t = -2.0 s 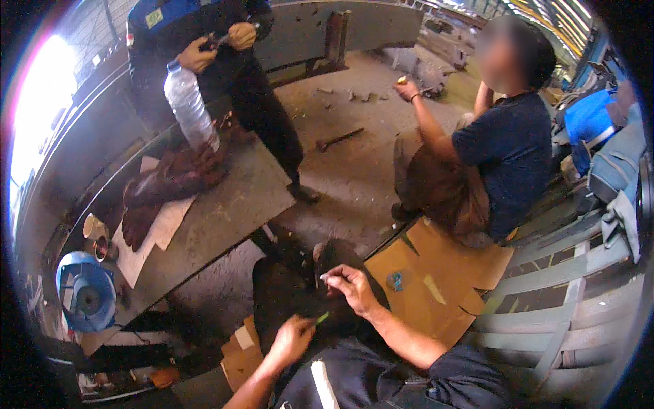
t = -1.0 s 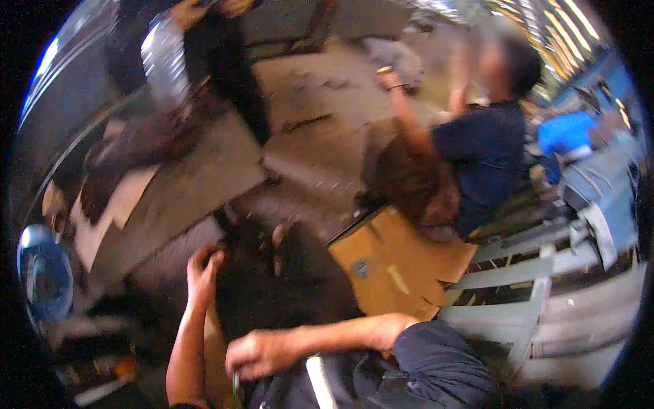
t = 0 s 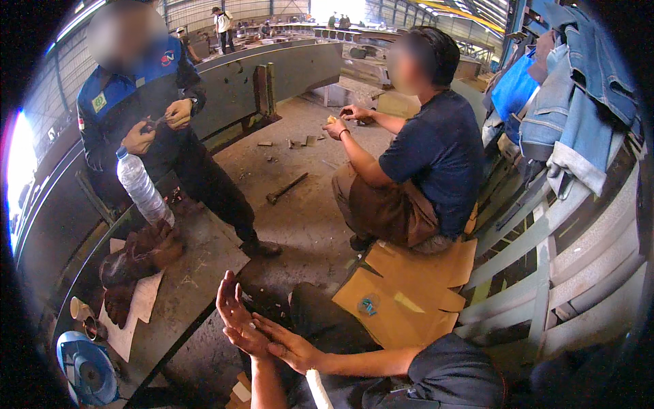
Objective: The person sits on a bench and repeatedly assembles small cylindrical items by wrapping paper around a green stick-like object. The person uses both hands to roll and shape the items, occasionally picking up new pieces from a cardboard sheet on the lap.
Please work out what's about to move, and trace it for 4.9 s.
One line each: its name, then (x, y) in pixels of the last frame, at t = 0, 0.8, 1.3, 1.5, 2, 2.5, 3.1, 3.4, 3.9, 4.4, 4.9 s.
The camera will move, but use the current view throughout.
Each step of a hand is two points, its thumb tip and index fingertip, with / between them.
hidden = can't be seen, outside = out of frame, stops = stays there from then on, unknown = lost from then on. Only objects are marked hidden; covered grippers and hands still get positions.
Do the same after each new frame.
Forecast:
small white rolling paper: hidden (285, 296) (281, 302) (290, 295) hidden hidden (331, 294) (311, 291) stops
left hand: (219, 328)/(222, 281) (284, 306)/(280, 299) (287, 305)/(280, 303) (291, 307)/(281, 292) (244, 336)/(220, 278) (333, 314)/(300, 282) (330, 301)/(322, 287) (313, 298)/(304, 292) (245, 329)/(229, 277) (327, 314)/(294, 280) (312, 299)/(275, 277)
right hand: (267, 343)/(255, 328) (291, 298)/(287, 293) (287, 304)/(286, 297) (295, 297)/(293, 291) (309, 369)/(272, 310) (346, 238)/(331, 203) (350, 235)/(337, 225) (309, 295)/(309, 287) (300, 357)/(278, 317) (322, 246)/(313, 216) (327, 255)/(311, 252)

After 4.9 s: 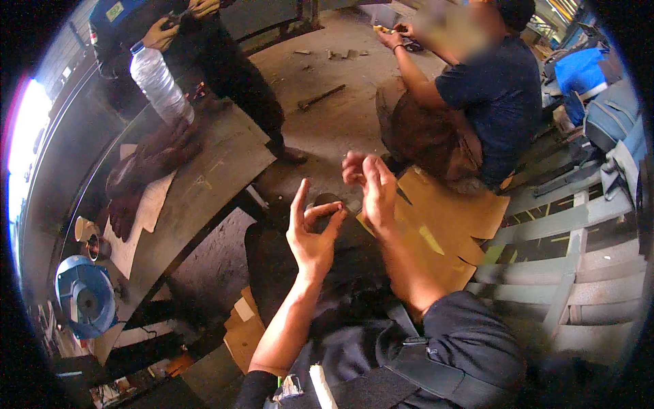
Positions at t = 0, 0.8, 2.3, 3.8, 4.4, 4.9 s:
thin green stick: hidden (270, 383) (290, 269) (287, 274) (290, 274) (294, 275)
small white rolling paper: (342, 207) hidden (292, 246) (291, 258) (303, 257) (301, 255)
left hand: (342, 213)/(304, 181) (256, 212)/(254, 191) (295, 279)/(299, 273) (293, 277)/(290, 271) (292, 280)/(290, 272) (295, 280)/(300, 269)
right hand: (369, 164)/(350, 159) (288, 377)/(281, 376) (296, 241)/(294, 240) (297, 250)/(296, 250) stops

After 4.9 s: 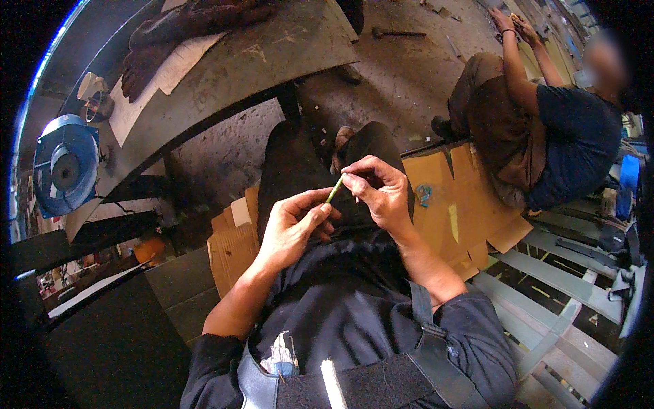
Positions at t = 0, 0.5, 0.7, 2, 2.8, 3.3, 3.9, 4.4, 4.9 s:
thin green stick: (329, 199) (331, 203) (333, 200) (335, 206) (334, 207) (334, 221) (335, 214) (318, 179) (308, 184)
small white rolling paper: (347, 180) (346, 181) (346, 188) (341, 196) (345, 188) (353, 181) (365, 187) (369, 171) (365, 174)
left hand: (330, 206)/(336, 194) (333, 208)/(339, 193) (334, 206)/(336, 197) (339, 211)/(335, 213) (336, 203)/(338, 198) (342, 208)/(346, 197) (338, 206)/(341, 193) (313, 186)/(319, 184) (304, 192)/(308, 188)
right hand: (346, 179)/(347, 175) (346, 186)/(347, 174) (347, 191)/(351, 182) (347, 194)/(342, 189) (350, 185)/(346, 179) (357, 179)/(351, 169) (358, 187)/(353, 158) (376, 167)/(370, 162) (367, 176)/(366, 175)

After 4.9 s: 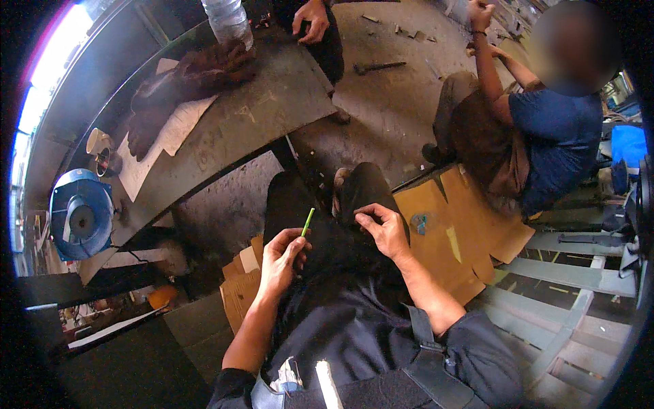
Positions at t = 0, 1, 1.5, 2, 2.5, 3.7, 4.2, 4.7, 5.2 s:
thin green stick: (306, 229) (318, 227) (339, 219) (323, 224) (283, 217) (308, 223) (312, 226) (309, 225) (290, 217)
small white rolling paper: hidden hidden (405, 246) (348, 235) (316, 224) (333, 223) (334, 234) (331, 228) (322, 220)
left hand: (302, 237)/(307, 233) (316, 233)/(315, 234) (350, 236)/(346, 233) (345, 236)/(343, 232) (307, 222)/(307, 221) (328, 231)/(322, 226) (328, 233)/(324, 230) (323, 228)/(320, 223) (318, 219)/(317, 215)
right hand: (359, 215)/(359, 215) (422, 242)/(426, 235) (409, 248)/(408, 245) (355, 236)/(353, 235) (342, 219)/(343, 208) (343, 220)/(341, 222) (334, 227)/(334, 227) (336, 217)/(333, 219) (323, 227)/(321, 224)

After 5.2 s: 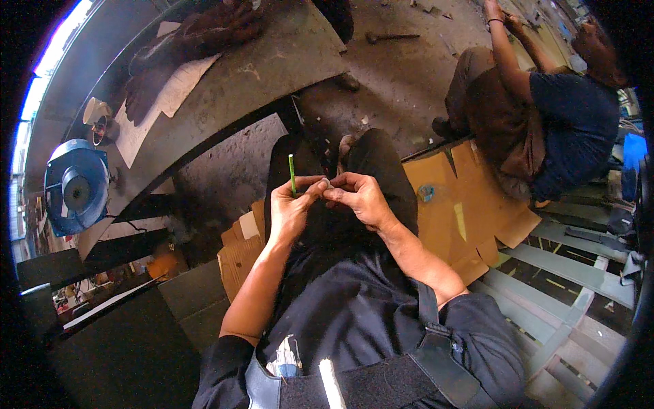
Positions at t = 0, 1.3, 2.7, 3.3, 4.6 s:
thin green stick: (293, 181) (296, 177) (307, 175) (300, 173) (305, 182)
left hand: (323, 183)/(322, 179) (325, 183)/(322, 183) (329, 187)/(330, 181) (324, 186)/(325, 182) (329, 190)/(323, 195)
right hand: (328, 193)/(326, 189) (340, 176)/(341, 176) (338, 190)/(336, 178) (338, 192)/(338, 182) (337, 200)/(336, 192)

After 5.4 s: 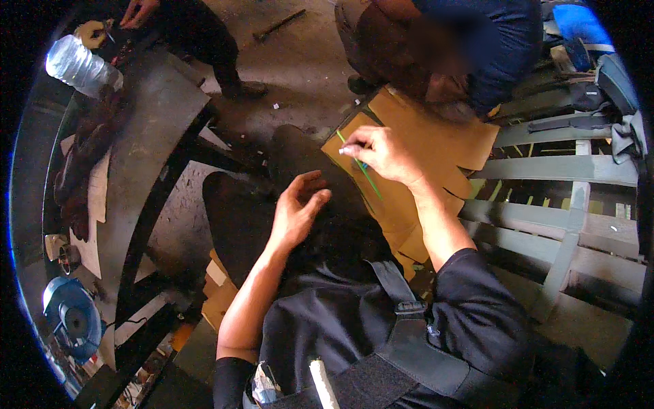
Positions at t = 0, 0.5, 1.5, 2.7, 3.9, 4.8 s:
thin green stick: (360, 166) hidden hidden hidden (321, 139) (305, 178)
small white rolling paper: (342, 150) (292, 177) (234, 198) (313, 167) (238, 196) (260, 192)
left hand: (328, 192)/(320, 175) (293, 184)/(292, 164) (184, 191)/(200, 149) (319, 175)/(290, 142) (236, 199)/(231, 190) (259, 199)/(258, 185)
right hand: (347, 154)/(349, 150) (301, 172)/(291, 179) (250, 213)/(235, 196) (350, 108)/(335, 111) (352, 185)/(354, 180) (319, 198)/(318, 193)

